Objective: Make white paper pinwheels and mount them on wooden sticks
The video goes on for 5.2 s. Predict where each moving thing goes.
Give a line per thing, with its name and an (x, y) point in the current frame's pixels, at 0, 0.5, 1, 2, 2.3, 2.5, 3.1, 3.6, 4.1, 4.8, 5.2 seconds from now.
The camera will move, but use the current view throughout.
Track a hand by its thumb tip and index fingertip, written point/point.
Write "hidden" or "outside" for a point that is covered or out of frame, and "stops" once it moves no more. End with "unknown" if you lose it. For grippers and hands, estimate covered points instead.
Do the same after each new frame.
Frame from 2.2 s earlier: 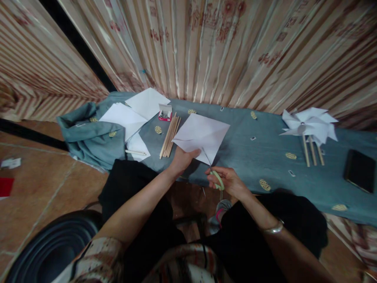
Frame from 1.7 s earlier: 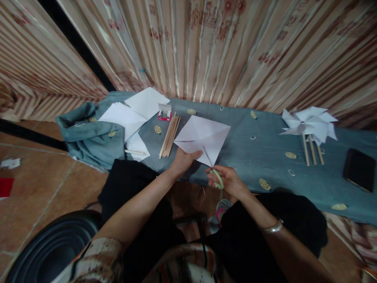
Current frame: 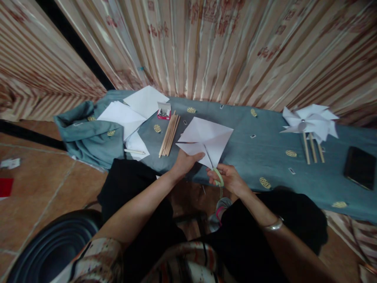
white paper square with diagonal slits: (205, 141) (204, 141) (202, 137) (214, 158) (215, 158) (216, 149) (213, 143) (207, 140) stops
green-handled scissors: (214, 169) (215, 169) (213, 169) (247, 148) (243, 149) (246, 147) (240, 153) (242, 180) (235, 180) stops
left hand: (205, 154)/(200, 146) (205, 154)/(199, 145) (202, 150)/(196, 139) (204, 166)/(201, 165) (206, 166)/(203, 164) (206, 155)/(204, 152) (202, 145)/(205, 141) (198, 143)/(201, 139) stops
right hand: (206, 174)/(206, 175) (206, 174)/(207, 175) (208, 174)/(207, 177) (240, 149)/(234, 150) (232, 157)/(233, 151) (234, 153)/(235, 148) (231, 153)/(230, 151) (238, 185)/(235, 193) (228, 185)/(229, 193) (228, 184)/(228, 191) (227, 185)/(227, 189)

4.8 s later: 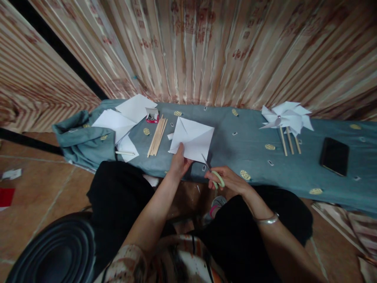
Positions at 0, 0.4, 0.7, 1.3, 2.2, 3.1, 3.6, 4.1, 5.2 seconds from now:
right hand: (205, 177)/(208, 184) (205, 177)/(207, 182) (205, 177)/(208, 182) (204, 177)/(207, 181) (203, 175)/(205, 178) (201, 173)/(205, 177) (200, 172)/(205, 177) (199, 170)/(206, 178) (198, 170)/(206, 176)

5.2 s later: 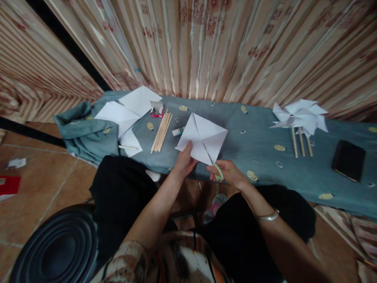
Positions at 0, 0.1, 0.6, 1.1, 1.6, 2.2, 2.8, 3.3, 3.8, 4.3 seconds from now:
white paper square with diagonal slits: (202, 138) (202, 138) (202, 137) (203, 137) (195, 137) (208, 158) (205, 142) (180, 130) (184, 123) (188, 127)
green-handled scissors: (214, 165) (214, 165) (215, 165) (215, 166) (234, 169) (232, 154) (225, 148) (212, 158) (205, 166) (206, 164)
left hand: (192, 142)/(195, 139) (192, 142)/(195, 139) (192, 142)/(194, 138) (192, 141)/(194, 139) (185, 139)/(186, 136) (201, 150)/(202, 150) (207, 156)/(206, 150) (190, 138)/(181, 126) (187, 134)/(181, 123) (191, 138)/(188, 130)
right hand: (205, 169)/(211, 175) (204, 169)/(211, 175) (205, 169)/(211, 175) (206, 169)/(211, 176) (229, 175)/(228, 178) (222, 162)/(222, 154) (215, 149)/(217, 147) (205, 159)/(204, 161) (197, 169)/(199, 174) (198, 168)/(198, 172)

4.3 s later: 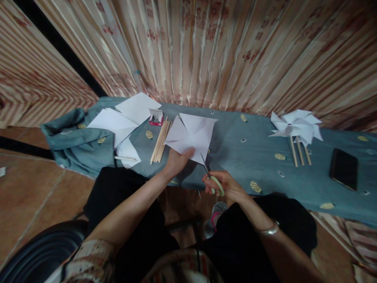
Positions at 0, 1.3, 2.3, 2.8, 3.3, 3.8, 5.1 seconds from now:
white paper square with diagonal slits: (191, 137) (191, 138) (197, 143) (199, 145) (201, 146) (201, 147) (195, 144)
left hand: (194, 149)/(190, 140) (195, 151)/(191, 142) (200, 156)/(196, 149) (201, 158)/(198, 152) (203, 160)/(199, 151) (202, 160)/(198, 151) (199, 156)/(194, 147)

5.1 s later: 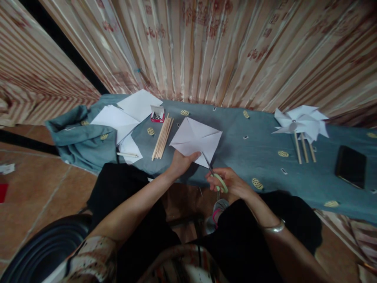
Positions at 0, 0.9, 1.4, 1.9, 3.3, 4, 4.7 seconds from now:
white paper square with diagonal slits: (196, 140) (216, 146) (216, 147) (214, 146) stops
green-handled scissors: (214, 175) (246, 153) (255, 149) stops
green and white glue stick: hidden (187, 134) (187, 134) (187, 134) (187, 134) (187, 134) (213, 154)
left hand: (200, 153)/(195, 143) (209, 158)/(202, 142) (211, 169)/(216, 154) (216, 172)/(216, 154) (206, 174)/(210, 158) (185, 145)/(187, 133) (213, 160)/(214, 153)
right hand: (206, 180)/(207, 183) (245, 158)/(254, 151) (256, 155)/(264, 151) (255, 154)/(260, 151) (229, 152)/(231, 144) (229, 153)/(229, 144) (219, 156)/(215, 151)

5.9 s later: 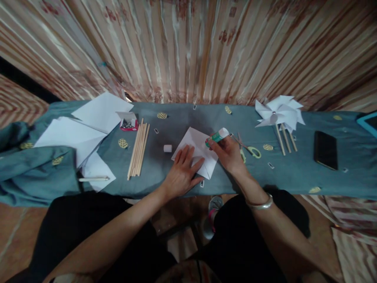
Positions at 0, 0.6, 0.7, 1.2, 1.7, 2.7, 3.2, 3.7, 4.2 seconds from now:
green and white glue stick: (217, 137) (209, 138) (209, 138) (208, 137) (206, 138) (204, 142) (213, 137) stops
right hand: (207, 140)/(209, 140) (202, 144)/(204, 142) (201, 144)/(204, 142) (200, 144)/(203, 144) (198, 145)/(201, 144) (198, 150)/(200, 148) (205, 142)/(206, 142) (202, 144)/(204, 143) (204, 142)/(207, 143)

